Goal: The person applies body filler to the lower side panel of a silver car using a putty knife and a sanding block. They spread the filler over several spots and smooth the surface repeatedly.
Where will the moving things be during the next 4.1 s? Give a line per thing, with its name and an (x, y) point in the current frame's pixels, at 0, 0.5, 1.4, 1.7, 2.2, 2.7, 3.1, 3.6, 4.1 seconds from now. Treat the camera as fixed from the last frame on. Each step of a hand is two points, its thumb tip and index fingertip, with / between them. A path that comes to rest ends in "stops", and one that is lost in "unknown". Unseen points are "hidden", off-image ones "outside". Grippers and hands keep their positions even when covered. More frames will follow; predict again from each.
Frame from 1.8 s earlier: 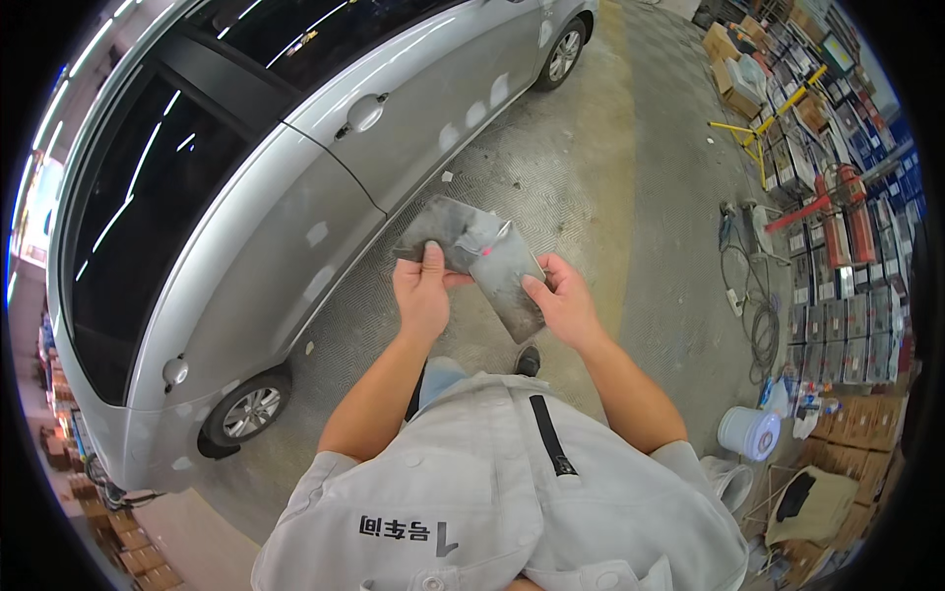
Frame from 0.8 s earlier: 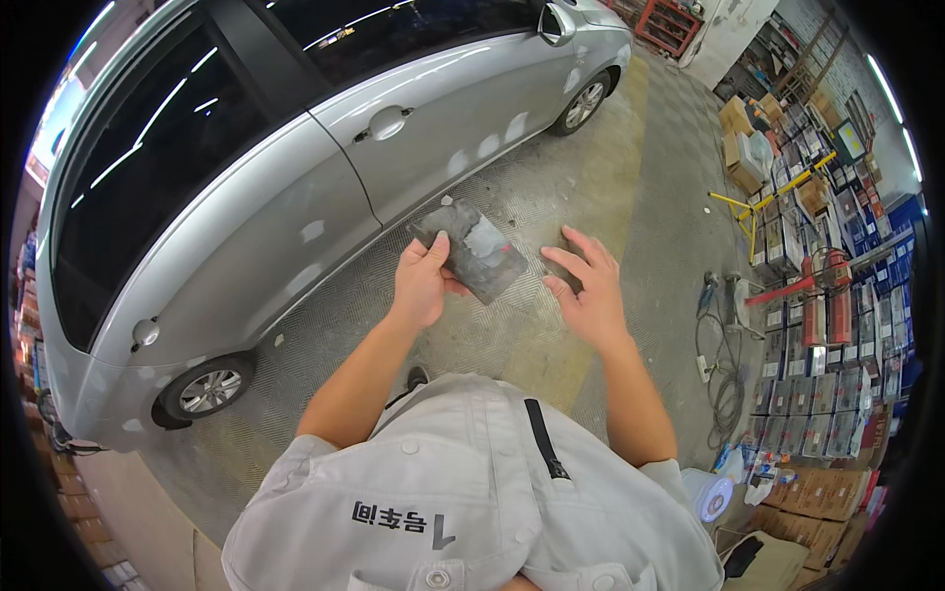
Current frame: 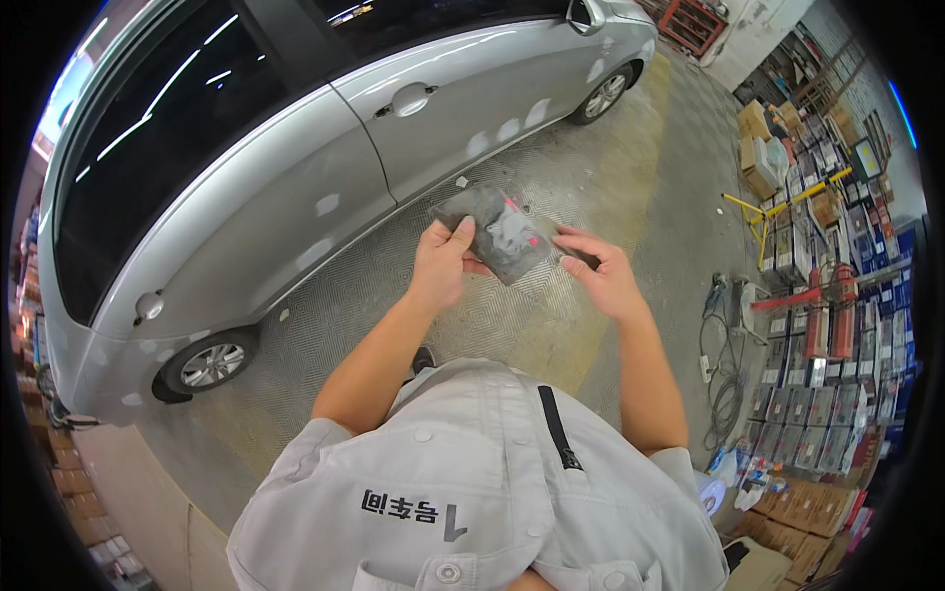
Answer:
metal putty scraper with grey filler: (493, 232) (495, 211) (495, 229) (491, 238) (493, 231) (508, 232) (516, 247) (499, 239) (498, 241)
thin metal putty spreader: (563, 245) (541, 273) (587, 243) (539, 247) (583, 253) (550, 274) (567, 256) (567, 240) (565, 254)
left hand: (468, 216)/(484, 213) (484, 214)/(496, 208) (474, 215)/(487, 215) (479, 222)/(490, 227) (469, 221)/(487, 217) (507, 238)/(517, 237) (500, 225)/(517, 225) (487, 222)/(498, 226) (478, 222)/(490, 220)
right hand: (564, 262)/(558, 241) (555, 262)/(557, 258) (573, 264)/(572, 242) (549, 287)/(537, 267) (576, 267)/(575, 241) (566, 264)/(569, 255) (569, 285)/(570, 251) (558, 283)/(548, 263) (564, 271)/(557, 248)

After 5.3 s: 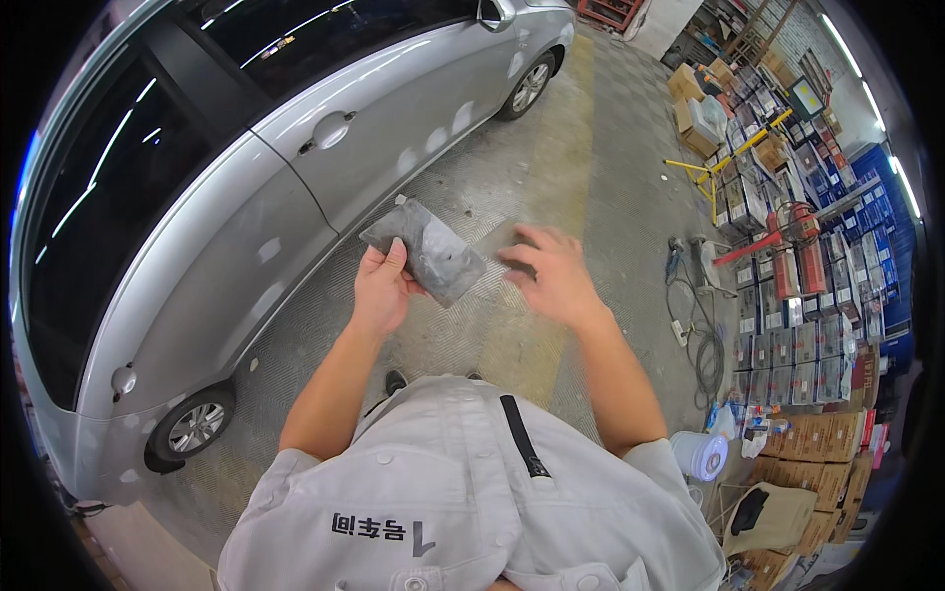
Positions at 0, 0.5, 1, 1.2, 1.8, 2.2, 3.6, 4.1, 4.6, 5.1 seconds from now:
metal putty scraper with grey filler: (424, 250) (428, 251) (428, 238) (419, 230) (448, 259) (428, 251) (447, 247) (438, 248) (484, 260) (413, 230)
thin metal putty spreader: (509, 248) (481, 256) (546, 224) (492, 285) (503, 267) (483, 259) (533, 233) (500, 250) (501, 260) (502, 269)
left hand: (398, 236)/(413, 232) (415, 241)/(428, 240) (401, 230)/(418, 225) (399, 232)/(417, 227) (421, 239)/(437, 234) (415, 240)/(427, 239) (427, 237)/(441, 234) (422, 235)/(437, 234) (462, 247)/(472, 243) (384, 229)/(401, 221)
right hand: (513, 279)/(504, 253) (497, 290)/(483, 274) (548, 241)/(550, 215) (508, 273)/(509, 257) (506, 293)/(501, 270) (499, 297)/(486, 275) (533, 252)/(540, 214) (504, 291)/(492, 270) (523, 276)/(513, 253) (517, 258)/(517, 245)

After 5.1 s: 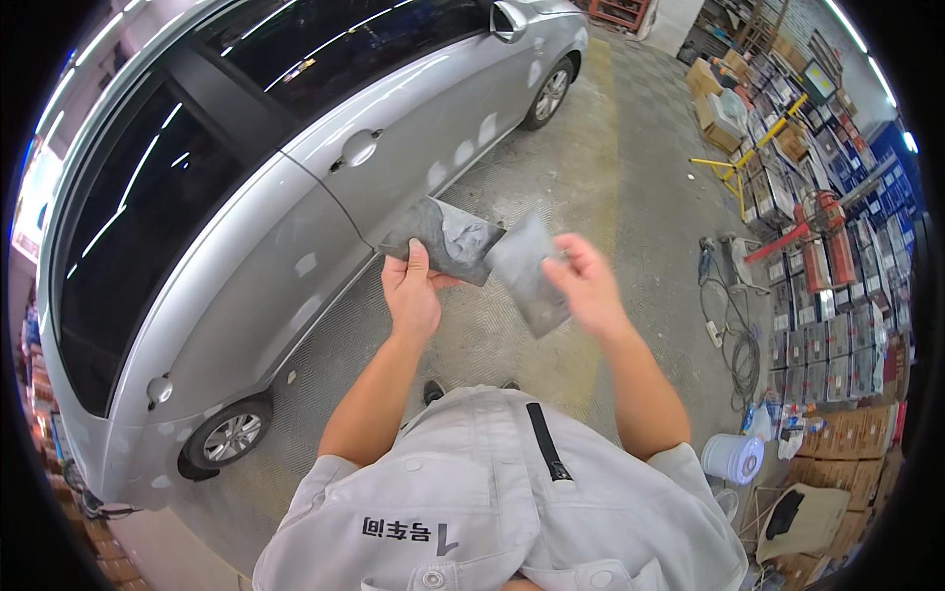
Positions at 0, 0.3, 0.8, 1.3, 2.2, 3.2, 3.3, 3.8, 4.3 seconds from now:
metal putty scraper with grey filler: (443, 239) (472, 264) (457, 257) (460, 256) (468, 249) (467, 262) (466, 261) (464, 259) (479, 271)
thin metal putty spreader: (530, 273) (523, 276) (538, 254) (509, 261) (514, 283) (516, 252) (512, 267) (549, 255) (528, 256)
left hand: (415, 239)/(431, 231) (475, 268)/(483, 261) (434, 248)/(448, 239) (448, 246)/(459, 245) (468, 255)/(477, 245) (453, 253)/(463, 251) (453, 253)/(463, 250) (439, 251)/(453, 245) (461, 257)/(473, 255)
right hand: (544, 262)/(544, 249) (539, 260)/(540, 247) (538, 284)/(531, 258) (526, 295)/(509, 277) (527, 280)/(530, 263) (527, 300)/(513, 281) (529, 301)/(512, 283) (540, 273)/(532, 250) (529, 290)/(515, 265)

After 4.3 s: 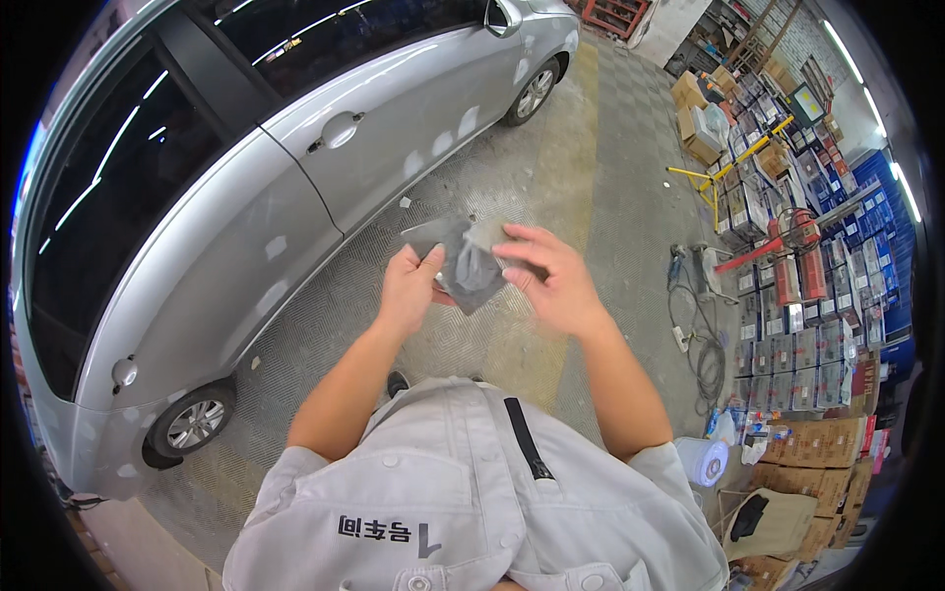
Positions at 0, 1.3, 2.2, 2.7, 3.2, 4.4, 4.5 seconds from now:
metal putty scraper with grey filler: (456, 262) (446, 250) (447, 252) (446, 236) (440, 226) (445, 245) (443, 244)
thin metal putty spreader: (508, 248) (505, 251) (506, 252) (531, 262) (551, 232) (511, 241) (517, 245)
left hand: (439, 246)/(451, 244) (425, 235)/(442, 232) (424, 236)/(437, 233) (416, 225)/(432, 218) (410, 219)/(425, 207) (424, 232)/(440, 228) (420, 232)/(436, 228)
right hand: (507, 282)/(494, 257) (506, 284)/(501, 253) (506, 272)/(497, 250) (540, 241)/(526, 229) (565, 222)/(562, 214) (515, 284)/(514, 254) (520, 280)/(518, 251)

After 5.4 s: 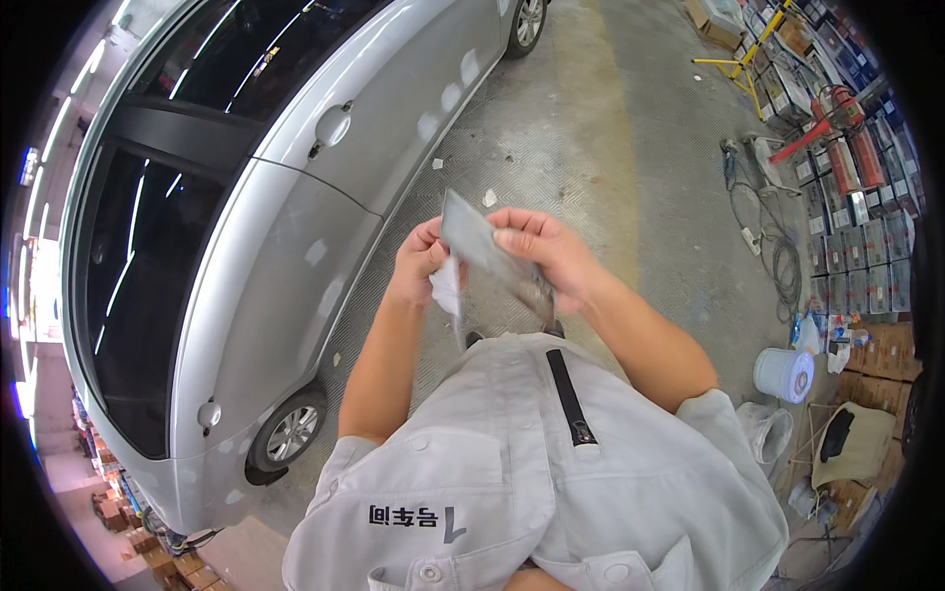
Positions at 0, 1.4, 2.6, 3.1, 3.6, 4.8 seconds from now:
metal putty scraper with grey filler: (449, 284) (432, 226) (481, 236) (469, 236) (467, 229) (387, 180)
thin metal putty spreader: (495, 259) (506, 212) (544, 242) (536, 233) (517, 220) (539, 176)
left hand: (443, 241)/(455, 232) (410, 227)/(416, 213) (448, 230)/(454, 215) (434, 221)/(451, 215) (449, 229)/(453, 218) (372, 192)/(381, 185)
right hand: (501, 233)/(484, 224) (537, 251)/(521, 230) (536, 223)/(520, 226) (553, 220)/(538, 199) (550, 257)/(525, 224) (553, 205)/(563, 163)

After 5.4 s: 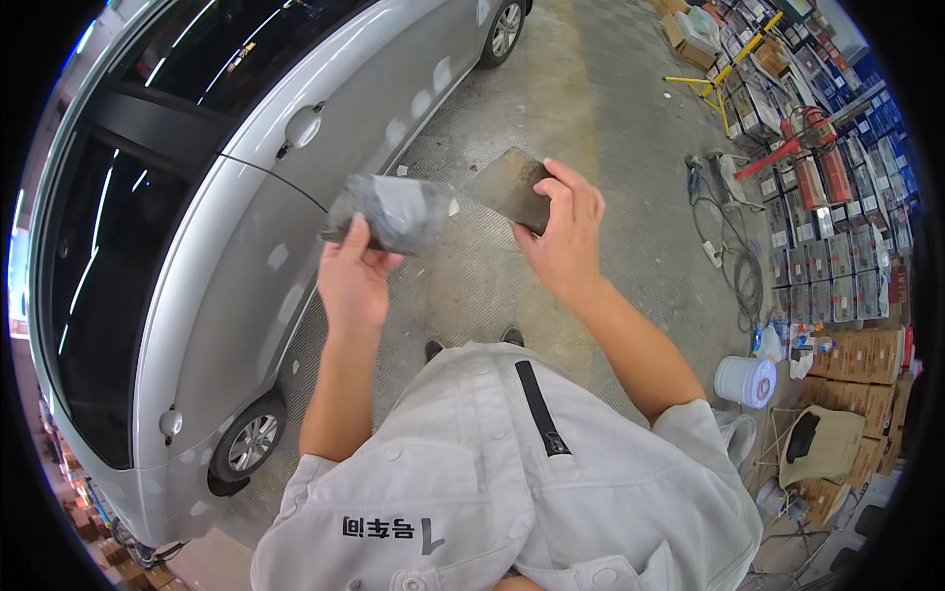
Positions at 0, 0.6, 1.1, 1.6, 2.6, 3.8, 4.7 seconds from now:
metal putty scraper with grey filler: (388, 214) (388, 211) (369, 212) (392, 225) (363, 248) (387, 212) (413, 235)
thin metal putty spreader: (509, 189) (502, 184) (509, 188) (496, 231) (433, 305) (466, 265) (518, 193)
left hand: (358, 215)/(368, 213) (373, 220)/(381, 214) (337, 216)/(345, 210) (360, 227)/(375, 222) (385, 251)/(390, 245) (361, 231)/(369, 206) (394, 233)/(406, 219)
right hand: (525, 224)/(539, 187) (516, 219)/(526, 183) (507, 217)/(513, 194) (509, 230)/(499, 216) (451, 281)/(431, 274) (485, 259)/(483, 248) (528, 228)/(523, 197)

